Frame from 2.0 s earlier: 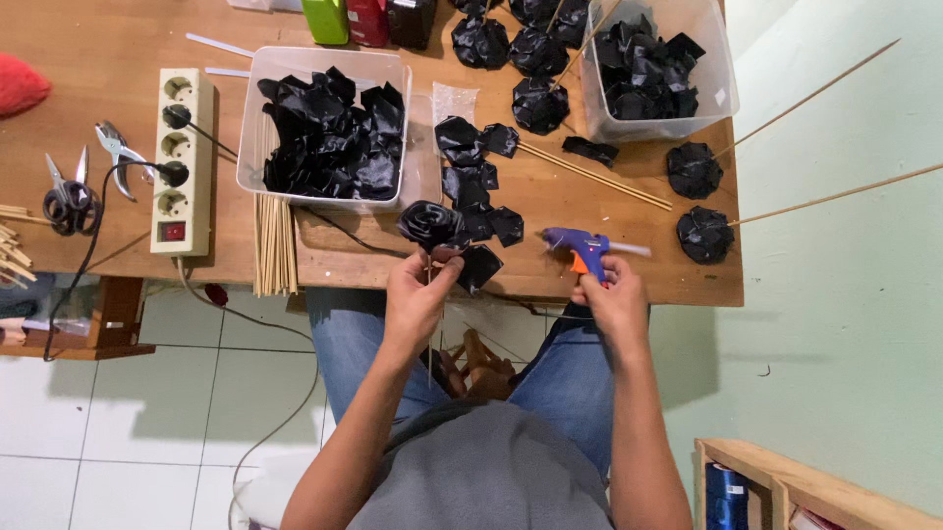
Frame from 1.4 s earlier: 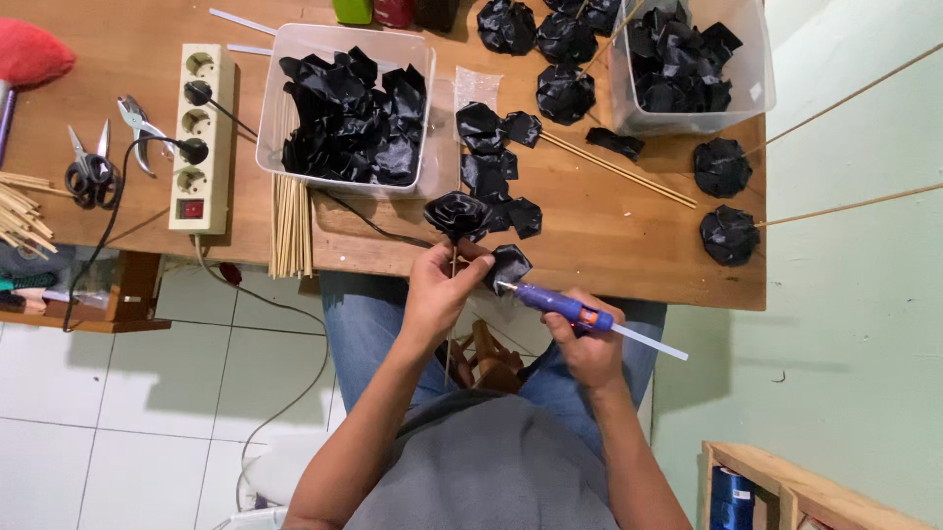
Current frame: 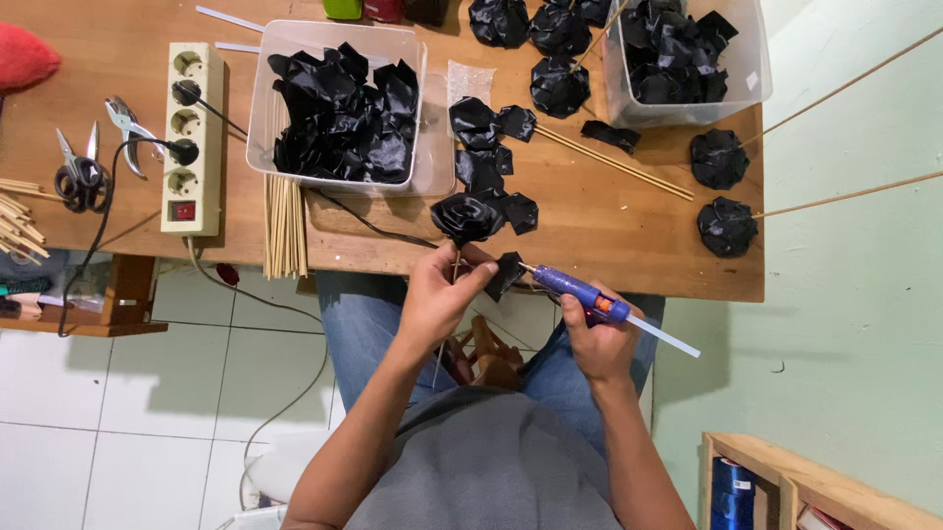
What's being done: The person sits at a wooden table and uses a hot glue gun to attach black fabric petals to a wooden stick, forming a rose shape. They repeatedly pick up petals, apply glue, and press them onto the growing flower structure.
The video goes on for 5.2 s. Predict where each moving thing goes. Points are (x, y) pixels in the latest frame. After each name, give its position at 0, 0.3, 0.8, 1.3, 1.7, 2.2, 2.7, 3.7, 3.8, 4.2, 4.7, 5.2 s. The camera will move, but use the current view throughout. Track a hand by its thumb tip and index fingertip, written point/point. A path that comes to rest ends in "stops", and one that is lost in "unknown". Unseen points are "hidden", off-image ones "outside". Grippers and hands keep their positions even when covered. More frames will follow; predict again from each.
blue hot glue gun: (581, 293) (611, 248) (613, 231) stops
black fabric rose on a stick: (466, 216) (477, 223) (523, 277) (652, 292) (737, 288) (570, 332) (552, 330) (539, 345) (541, 343) (541, 337) (561, 330) (555, 329)
black fabric petal: (504, 275) (510, 285) (534, 355) (541, 380) (504, 316) (520, 298) (529, 303) (513, 319) (514, 316) (511, 315) hidden hidden
left hand: (496, 266)/(493, 260) (498, 277)/(499, 272) (524, 340)/(521, 337) (549, 360)/(542, 359) (497, 310)/(500, 308) (503, 288)/(503, 285) (528, 311)/(525, 308) (487, 330)/(541, 310) (489, 325)/(532, 304) (489, 326)/(528, 292) (474, 273)/(467, 324) (530, 337)/(534, 311)
right hand: (564, 290)/(574, 316) (607, 259)/(588, 266) (606, 275)/(600, 267) (608, 308)/(590, 311) (686, 287)/(677, 287) (568, 326)/(568, 329) (550, 317)/(547, 333) (541, 325)/(536, 346) (539, 323)/(533, 341) (541, 322)/(538, 343) (555, 329)/(560, 362) (546, 334)/(556, 348)

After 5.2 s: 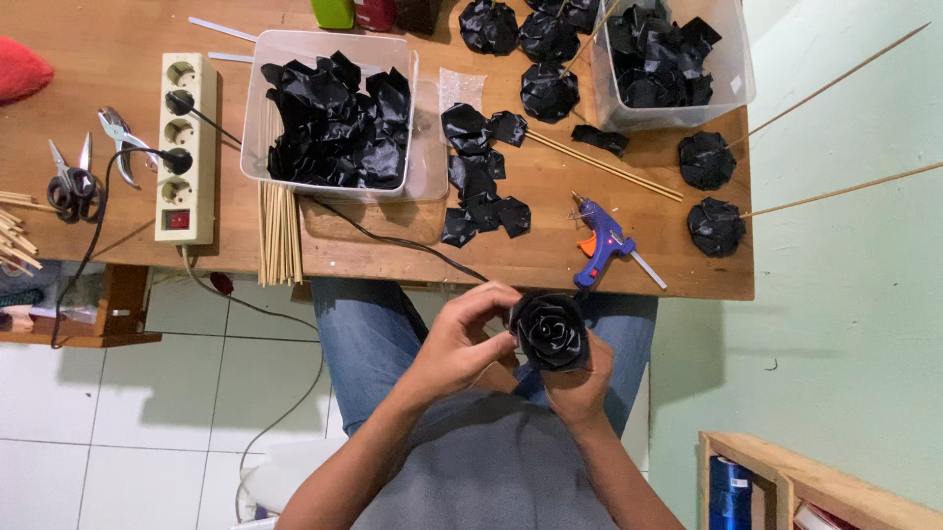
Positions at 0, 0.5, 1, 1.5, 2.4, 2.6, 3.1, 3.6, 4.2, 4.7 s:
black fabric rose on a stick: (550, 330) (522, 337) (509, 355) (503, 352) (543, 322) (511, 330) (394, 282) (401, 264) (443, 229) (468, 248)
black fabric petal: (479, 190) (479, 190) (479, 190) (479, 190) (479, 190) (479, 190) (471, 194) (512, 161) (509, 259) (520, 274)
left hand: (526, 338)/(529, 312) (497, 326)/(500, 306) (512, 336)/(529, 317) (505, 328)/(518, 308) (501, 328)/(520, 308) (508, 343)/(523, 335) (426, 289)/(431, 298) (434, 278)/(438, 306) (495, 259)/(486, 277) (502, 278)/(503, 275)
right hand: (541, 335)/(551, 349) (527, 325)/(526, 331) (510, 341)/(511, 339) (509, 347)/(508, 346) (541, 331)/(546, 357) (513, 343)/(516, 352) (487, 203)/(480, 184) (521, 164)/(526, 158) (520, 263)/(516, 267) (536, 262)/(534, 258)

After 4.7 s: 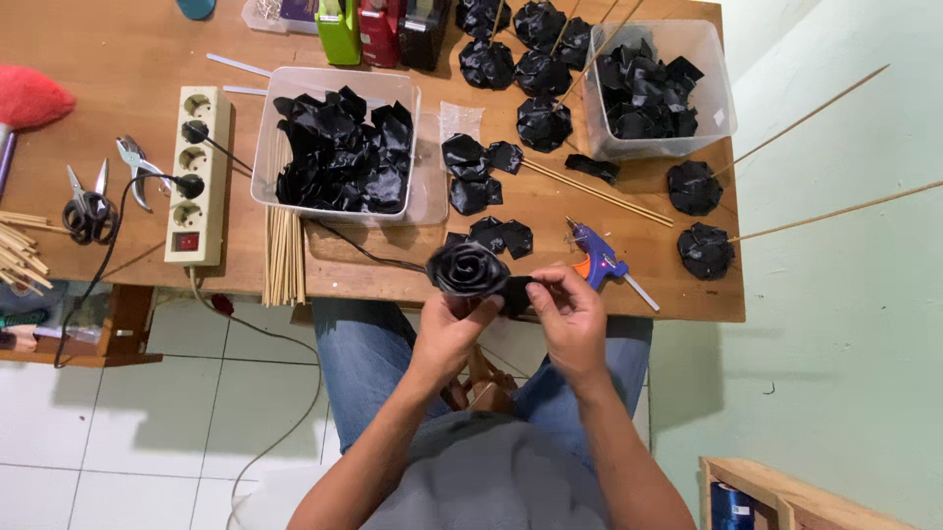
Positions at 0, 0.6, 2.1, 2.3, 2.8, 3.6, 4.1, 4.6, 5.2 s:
blue hot glue gun: (598, 253) (597, 254) (577, 315) (593, 299) (570, 294) (578, 297) (591, 297) (591, 302) (552, 340)
black fabric rose on a stick: (467, 269) (446, 261) (457, 283) (439, 272) (461, 279) (464, 280) (450, 267) (441, 264) (442, 274)
black fabric petal: (516, 294) (500, 276) (513, 287) (501, 282) (520, 295) (521, 291) (530, 314) (509, 304) (504, 297)
left hand: (499, 299)/(500, 296) (481, 286)/(461, 311) (482, 304)/(462, 322) (480, 296)/(474, 323) (512, 312)/(509, 296) (527, 300)/(503, 319) (495, 301)/(509, 297) (491, 297)/(490, 288) (487, 276)/(480, 276)
right hand: (532, 283)/(529, 280) (590, 283)/(612, 282) (561, 317)/(579, 338) (557, 316)/(554, 332) (522, 314)/(538, 301) (528, 303)/(539, 303) (546, 304)/(545, 296) (548, 308)/(548, 285) (535, 344)/(545, 353)

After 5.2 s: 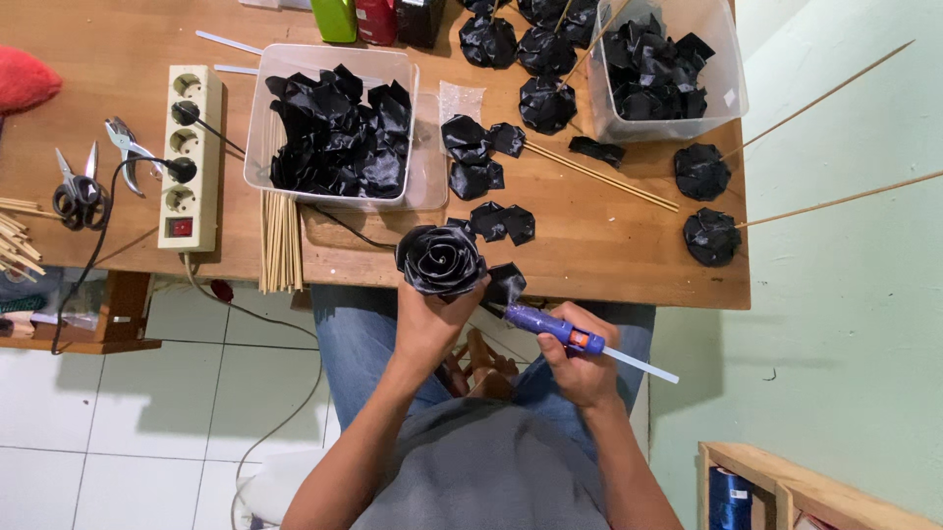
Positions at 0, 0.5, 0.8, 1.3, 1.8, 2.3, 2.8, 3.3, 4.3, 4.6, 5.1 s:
blue hot glue gun: (554, 328) (560, 328) (574, 320) (582, 307) (586, 246) stops
black fabric rose on a stick: (441, 261) (428, 256) (430, 259) (460, 277) (495, 323) (533, 354) (761, 285) (610, 359) (523, 364) (518, 365) (515, 369)
black fabric petal: (504, 284) (494, 280) (495, 283) (512, 301) (543, 344) (548, 416) (505, 349) (470, 298) (507, 327) stops
left hand: (487, 263)/(480, 263) (478, 265)/(466, 260) (477, 264)/(468, 269) (501, 278)/(485, 289) (520, 336)/(511, 326) (534, 387)/(544, 351) (500, 334)/(503, 335) (452, 280)/(453, 290) (498, 322)/(492, 332) (501, 322)/(497, 330) (483, 318)/(502, 324)
right hand: (537, 332)/(546, 341) (547, 328)/(558, 347) (561, 317)/(570, 343) (572, 303)/(565, 325) (590, 283)/(593, 280) (537, 371)/(508, 341) (698, 297)/(692, 289) (599, 361)/(586, 345) (514, 374)/(526, 379) (510, 373)/(522, 373) (517, 370)/(517, 368)

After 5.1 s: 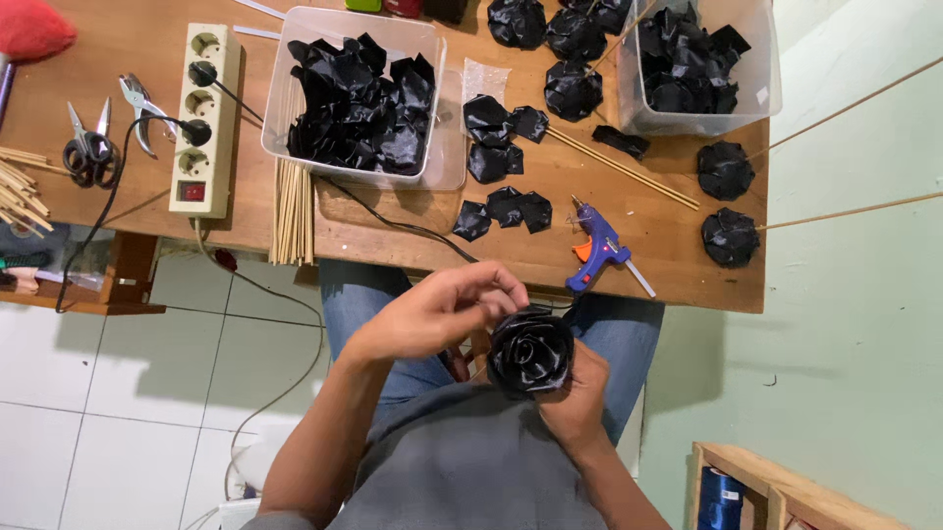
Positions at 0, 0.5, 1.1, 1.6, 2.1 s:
black fabric rose on a stick: (530, 355) (530, 354) (527, 325) (520, 330) (511, 348)
left hand: (503, 300)/(522, 308) (503, 342)/(545, 307) (512, 320)/(518, 306) (509, 304)/(525, 297) (529, 349)/(538, 337)
right hand: (529, 356)/(530, 354) (513, 358)/(519, 343) (517, 332)/(529, 334) (519, 334)/(526, 325) (515, 345)/(522, 339)

